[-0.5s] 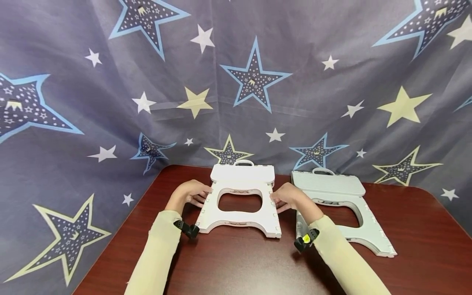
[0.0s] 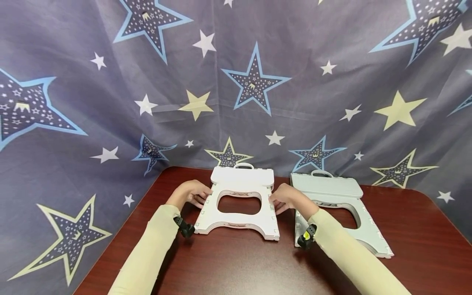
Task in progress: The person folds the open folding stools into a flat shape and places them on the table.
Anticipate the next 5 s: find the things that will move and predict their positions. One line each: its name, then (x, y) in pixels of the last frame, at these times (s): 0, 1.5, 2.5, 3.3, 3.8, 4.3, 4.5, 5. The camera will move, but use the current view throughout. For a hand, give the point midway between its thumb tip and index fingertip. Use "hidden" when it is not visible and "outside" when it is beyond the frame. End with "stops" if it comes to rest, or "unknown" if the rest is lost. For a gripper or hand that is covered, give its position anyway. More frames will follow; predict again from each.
left hand: (207, 194) (208, 193) (206, 194) (211, 178) (230, 149) (253, 148) (258, 156) (268, 172)
right hand: (263, 200) (265, 201) (264, 201) (265, 189) (276, 163) (281, 153) (281, 159) unknown

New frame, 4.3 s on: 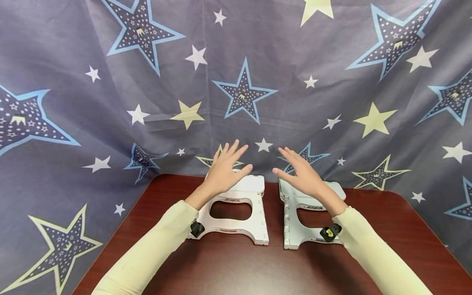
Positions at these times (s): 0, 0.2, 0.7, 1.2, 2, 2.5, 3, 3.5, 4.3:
left hand: (244, 155) (249, 163) (258, 178) (259, 185) unknown

